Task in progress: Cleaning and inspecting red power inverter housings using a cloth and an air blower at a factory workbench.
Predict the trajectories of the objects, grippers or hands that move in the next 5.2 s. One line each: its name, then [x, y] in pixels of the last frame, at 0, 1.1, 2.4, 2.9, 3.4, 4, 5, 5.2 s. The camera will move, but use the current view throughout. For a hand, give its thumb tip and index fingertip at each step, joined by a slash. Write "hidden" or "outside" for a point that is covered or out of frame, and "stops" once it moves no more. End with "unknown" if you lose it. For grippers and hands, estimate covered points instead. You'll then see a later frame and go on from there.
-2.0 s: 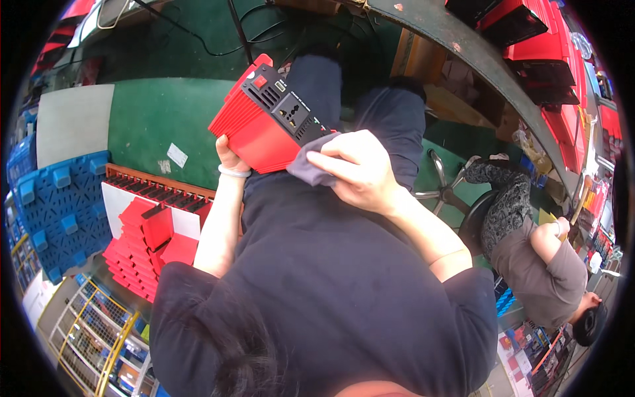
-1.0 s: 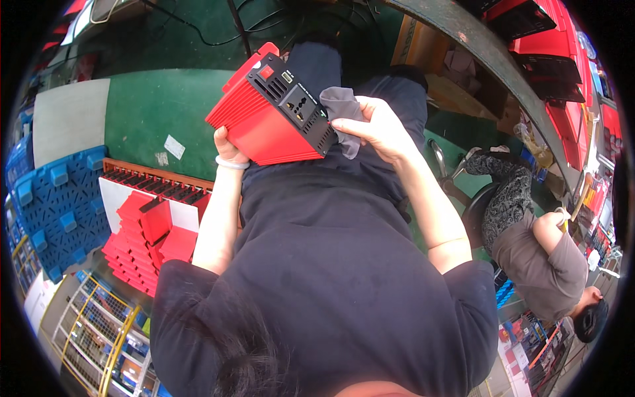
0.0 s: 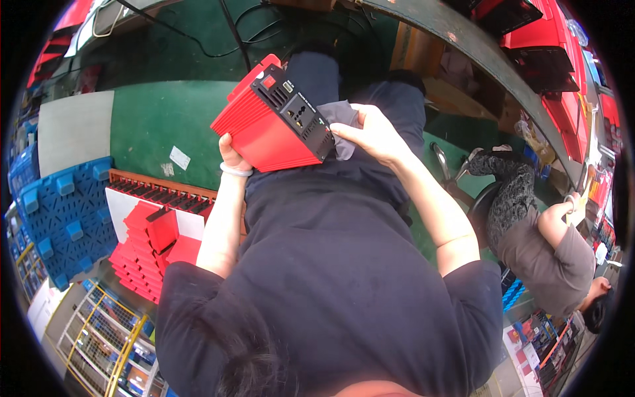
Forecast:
red power inverter: hidden [293, 107] [315, 104] [318, 98] [319, 97] [300, 99] [296, 106] [297, 96]
gray cleaning cloth: [340, 124] [328, 61] [255, 100] [243, 75] [238, 71] [335, 55] [271, 76] [318, 53]
right hand: [330, 130]/[324, 121] [339, 71]/[335, 55] [278, 100]/[260, 94] [264, 69]/[257, 58] [257, 68]/[252, 56] [340, 59]/[338, 51] [286, 82]/[287, 74] [328, 56]/[326, 53]

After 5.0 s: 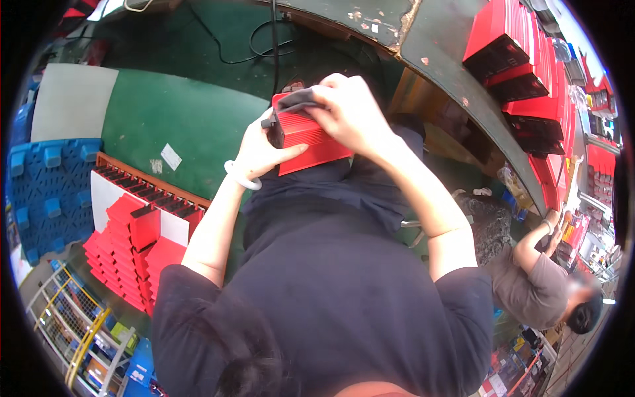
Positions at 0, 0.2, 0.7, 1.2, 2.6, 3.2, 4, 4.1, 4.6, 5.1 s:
red power inverter: [313, 134] [315, 125] [311, 125] [265, 107] [268, 65] [282, 48] [293, 40] [307, 41] [277, 56] [274, 61]
gray cleaning cloth: [298, 101] [344, 88] [423, 59] [373, 82] [325, 86] [437, 64] [409, 77] [357, 102] [315, 99] [429, 68]
left hand: [305, 147]/[295, 110] [303, 145]/[291, 110] [295, 148]/[282, 114] [215, 121]/[240, 109] [207, 82]/[245, 66] [201, 68]/[251, 50] [223, 48]/[254, 38] [236, 48]/[264, 37] [202, 105]/[230, 62] [194, 103]/[225, 65]
right hand: [311, 110]/[313, 103] [353, 93]/[351, 90] [422, 59]/[411, 51] [371, 84]/[378, 79] [336, 108]/[315, 89] [422, 66]/[429, 53] [404, 84]/[402, 67] [358, 112]/[345, 93] [335, 140]/[314, 100] [431, 90]/[432, 60]

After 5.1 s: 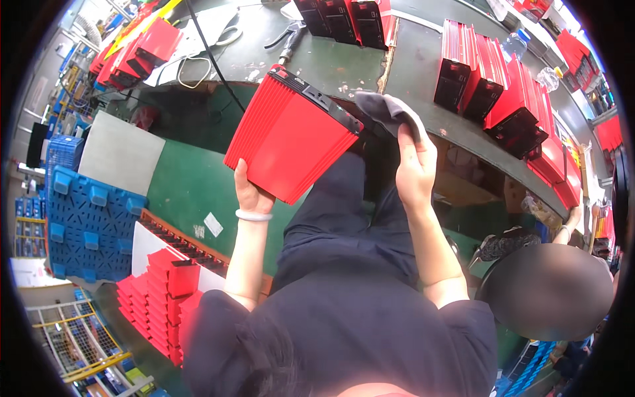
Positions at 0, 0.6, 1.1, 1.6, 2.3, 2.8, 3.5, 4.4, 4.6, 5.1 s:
red power inverter: [293, 134] [291, 140] [290, 144] [291, 147] [292, 150] [308, 147] [325, 163] [334, 166] [353, 164] [412, 141]
gray cleaning cloth: [390, 112] [369, 139] [350, 162] [390, 179] [360, 195] hidden hidden hidden hidden hidden
right hand: [397, 128]/[390, 106] [380, 146]/[371, 114] [358, 165]/[349, 143] [388, 180]/[380, 170] [372, 191]/[367, 185] [366, 175]/[373, 136] [394, 162]/[368, 160] [383, 196]/[370, 179] [397, 212]/[388, 172] [457, 175]/[439, 155]

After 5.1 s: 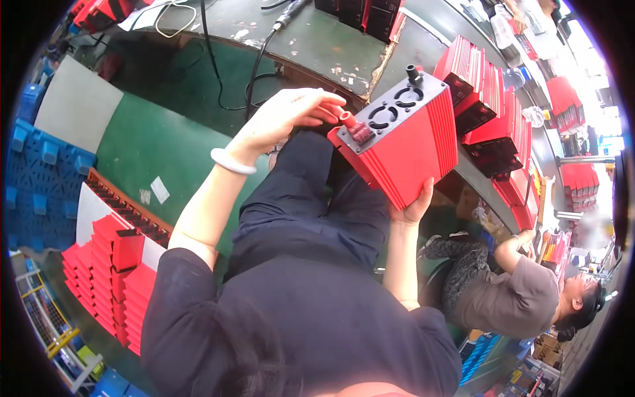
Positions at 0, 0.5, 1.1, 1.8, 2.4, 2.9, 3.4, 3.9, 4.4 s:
red power inverter: [402, 139] [393, 133] [415, 77] [426, 61] stops
red power inverter: [384, 18] [384, 18] [384, 18] [384, 18] [384, 18] [388, 11] [392, 36] [313, 131] [213, 157]
left hand: [325, 91]/[343, 103] [316, 116]/[316, 116] [351, 115]/[358, 87] [400, 82]/[395, 33] [380, 82]/[374, 56] [319, 101]/[320, 85] [306, 92]/[305, 75] [267, 142]/[280, 86] [181, 176]/[174, 147]
right hand: [430, 178]/[413, 155] [422, 172]/[413, 151] [397, 109]/[429, 115] [402, 78]/[433, 88] [434, 50]/[428, 52] [407, 3]/[407, 8] [420, 22]/[420, 29] [335, 88]/[320, 84] [280, 14]/[296, 20]

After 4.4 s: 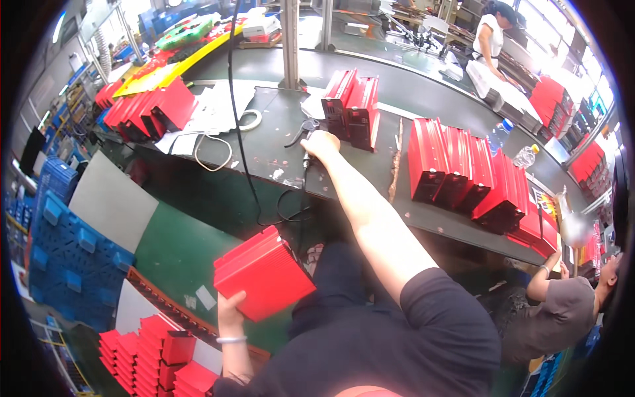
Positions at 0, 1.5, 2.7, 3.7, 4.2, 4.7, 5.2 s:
red power inverter: [264, 275] [228, 291] [226, 301] [232, 295] stops
air blow gun with hose: [309, 132] [292, 269] [305, 299] [302, 276] [297, 271] [293, 275] [285, 297]
left hand: [244, 294]/[232, 269] [205, 300]/[212, 298] [203, 309]/[211, 307] [219, 305]/[213, 298] [226, 306]/[218, 298] [226, 306]/[218, 298] [233, 304]/[221, 296]
right hand: [298, 142]/[311, 144] [312, 279]/[317, 273] [324, 297]/[324, 290] [318, 284]/[320, 279] [313, 282]/[317, 277] [308, 283]/[311, 278] [301, 302]/[303, 296]

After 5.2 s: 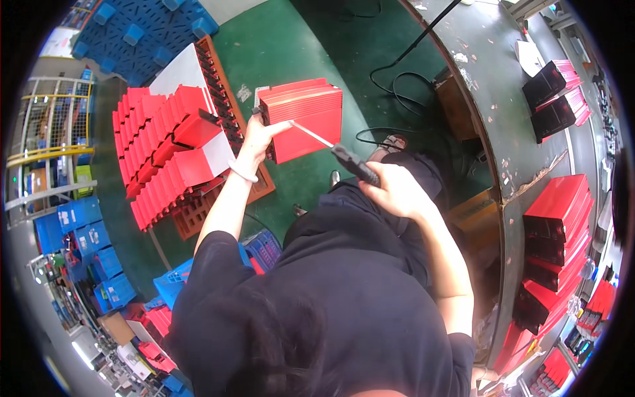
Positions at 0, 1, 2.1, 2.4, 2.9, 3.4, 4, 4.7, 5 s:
gray cleaning cloth: hidden hidden [496, 151] [495, 153] [492, 153] [496, 160] [491, 177] [482, 190] [538, 174]
red power inverter: [302, 119] [324, 116] [440, 101] [438, 104] [439, 117] [441, 122] [442, 103] [446, 104] [450, 108]
air blow gun with hose: [354, 164] [475, 37] [485, 39] stops
left hand: [292, 123]/[286, 107] [291, 106]/[308, 105] [403, 77]/[424, 86] [405, 82]/[427, 92] [406, 95]/[424, 101] [410, 100]/[425, 107] [399, 74]/[422, 82] [407, 70]/[424, 83] [412, 73]/[428, 86]
right hand: [364, 184]/[369, 179] [484, 32]/[492, 42] [505, 148]/[512, 144] [496, 154]/[512, 144] [497, 157]/[493, 150] [488, 163]/[499, 156] [491, 178]/[499, 173] [497, 178]/[497, 172] [551, 161]/[551, 176]

